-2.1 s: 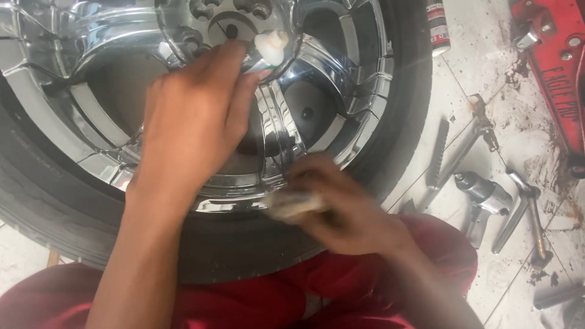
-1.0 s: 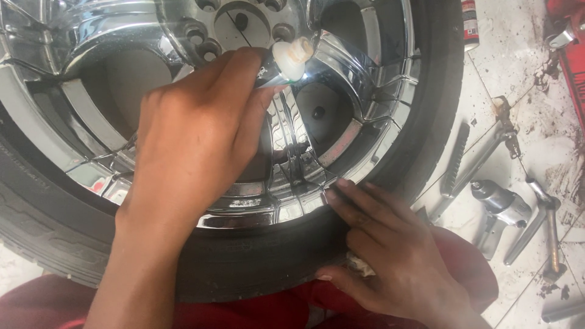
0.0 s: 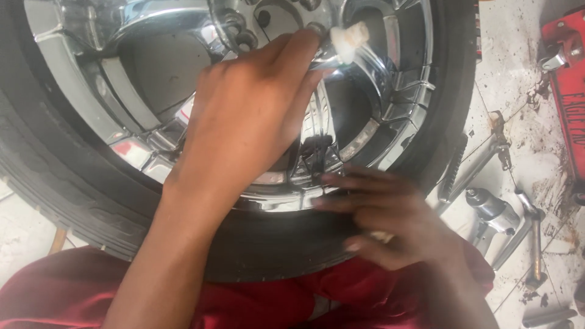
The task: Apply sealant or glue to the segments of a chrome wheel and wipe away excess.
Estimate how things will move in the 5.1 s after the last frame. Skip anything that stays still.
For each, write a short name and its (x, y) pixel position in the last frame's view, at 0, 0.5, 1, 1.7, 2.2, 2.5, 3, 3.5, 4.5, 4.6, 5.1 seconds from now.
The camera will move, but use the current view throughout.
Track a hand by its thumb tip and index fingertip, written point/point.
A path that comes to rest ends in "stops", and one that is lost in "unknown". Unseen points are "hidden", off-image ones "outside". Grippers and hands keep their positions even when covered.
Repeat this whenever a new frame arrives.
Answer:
green sealant tube with white nozzle: (329, 53) (324, 49) (319, 55) (340, 78) (362, 144) (362, 153) (354, 155) (352, 156) (370, 119) (375, 118) (371, 110)
small dirty beige rag: (381, 237) (292, 213) (370, 184) (427, 106) (405, 191) (389, 197) (387, 200) (389, 201) hidden hidden hidden
left hand: (321, 73)/(310, 40) (316, 69)/(299, 47) (310, 75)/(293, 59) (336, 99)/(321, 77) (354, 155)/(357, 135) (351, 157)/(359, 141) (339, 157)/(344, 146) (336, 161)/(349, 147) (326, 140)/(343, 120) (336, 140)/(344, 116) (332, 131)/(337, 108)
right hand: (344, 247)/(380, 240) (287, 222)/(278, 209) (364, 188)/(358, 173) (428, 98)/(431, 97) (391, 169)/(435, 139) (361, 177)/(401, 142) (363, 177)/(392, 145) (363, 178)/(391, 145) (359, 206)/(390, 163) (356, 202)/(393, 178) (356, 174)/(367, 134)

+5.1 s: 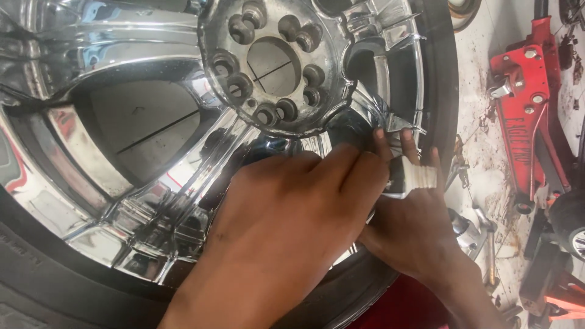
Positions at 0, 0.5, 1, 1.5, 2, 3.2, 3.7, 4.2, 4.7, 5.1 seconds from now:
green sealant tube with white nozzle: (396, 177) (397, 166) (390, 158) (390, 159) (398, 176) (372, 232) (371, 214) (391, 185) (419, 179) (420, 181)
left hand: (348, 195)/(356, 173) (338, 190)/(353, 158) (343, 181)/(343, 163) (345, 178)/(341, 164) (351, 196)/(358, 172) (326, 232)/(355, 213) (324, 226)/(352, 203) (342, 213)/(349, 190) (376, 200)/(372, 185) (374, 202)/(373, 190)
right hand: (350, 215)/(358, 172) (347, 202)/(353, 180) (351, 212)/(360, 194) (353, 202)/(362, 150) (363, 214)/(357, 172) (396, 283)/(425, 226) (441, 294)/(448, 224) (365, 248)/(381, 227) (385, 219)/(385, 189) (369, 226)/(373, 200)

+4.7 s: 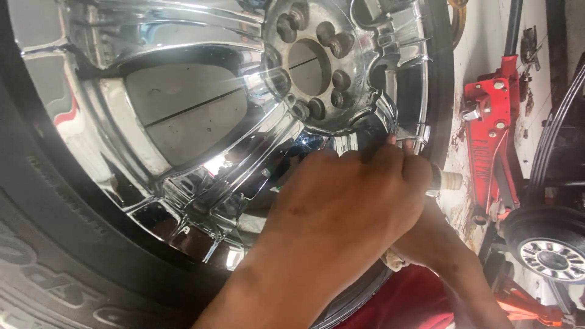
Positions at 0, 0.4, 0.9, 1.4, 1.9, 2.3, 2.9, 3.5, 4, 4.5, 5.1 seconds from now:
green sealant tube with white nozzle: (433, 179) (434, 180) (427, 181) (414, 182) (413, 185) (410, 187) (405, 188) (408, 191) (412, 190) (412, 190) (407, 148)
left hand: (390, 196)/(389, 181) (389, 197)/(391, 185) (360, 191)/(382, 156) (367, 217)/(359, 205) (375, 212)/(371, 176) (379, 214)/(367, 197) (381, 208)/(363, 193) (378, 210)/(362, 199) (379, 213)/(368, 188) (372, 220)/(369, 181) (361, 177)/(372, 141)
right hand: (371, 220)/(373, 193) (360, 225)/(365, 201) (364, 212)/(383, 155) (378, 207)/(378, 167) (369, 231)/(365, 178) (372, 222)/(368, 178) (371, 250)/(347, 211) (396, 233)/(360, 184) (373, 236)/(353, 196) (379, 215)/(370, 180) (371, 219)/(384, 201)

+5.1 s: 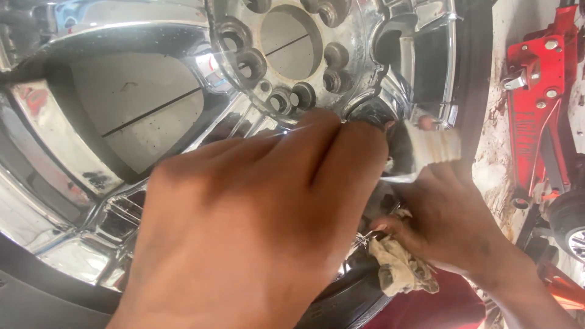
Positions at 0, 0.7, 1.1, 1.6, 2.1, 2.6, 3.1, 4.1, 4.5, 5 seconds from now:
green sealant tube with white nozzle: (399, 153) (381, 103) (365, 95) (381, 122) (319, 141) (337, 142) (348, 164) (305, 164) (412, 184) (381, 135)
small dirty beige rag: (402, 265) (402, 265) (396, 178) (366, 201) (361, 203) (356, 205) (352, 207) hidden hidden hidden
left hand: (337, 192)/(348, 143) (326, 127)/(326, 111) (336, 115)/(312, 115) (314, 161)/(339, 140) (320, 159)/(302, 129) (326, 157)/(307, 153) (351, 170)/(324, 167) (304, 164)/(284, 160) (462, 147)/(402, 149) (434, 90)/(396, 89)
right hand: (377, 223)/(395, 200) (400, 316)/(400, 221) (408, 187)/(417, 165) (364, 205)/(355, 191) (346, 210)/(349, 193) (364, 201)/(359, 186) (335, 199)/(334, 196) (352, 182)/(350, 180) (348, 191)/(349, 169) (325, 209)/(338, 209)

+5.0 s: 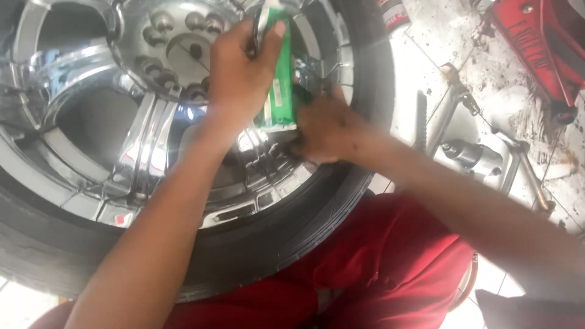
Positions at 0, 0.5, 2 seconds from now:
green sealant tube with white nozzle: (278, 71) (269, 62) (271, 56)
left hand: (282, 25)/(271, 37) (264, 4)/(271, 16) outside/(269, 7)
right hand: (291, 147)/(306, 145) (311, 142)/(318, 126) (312, 143)/(328, 123)

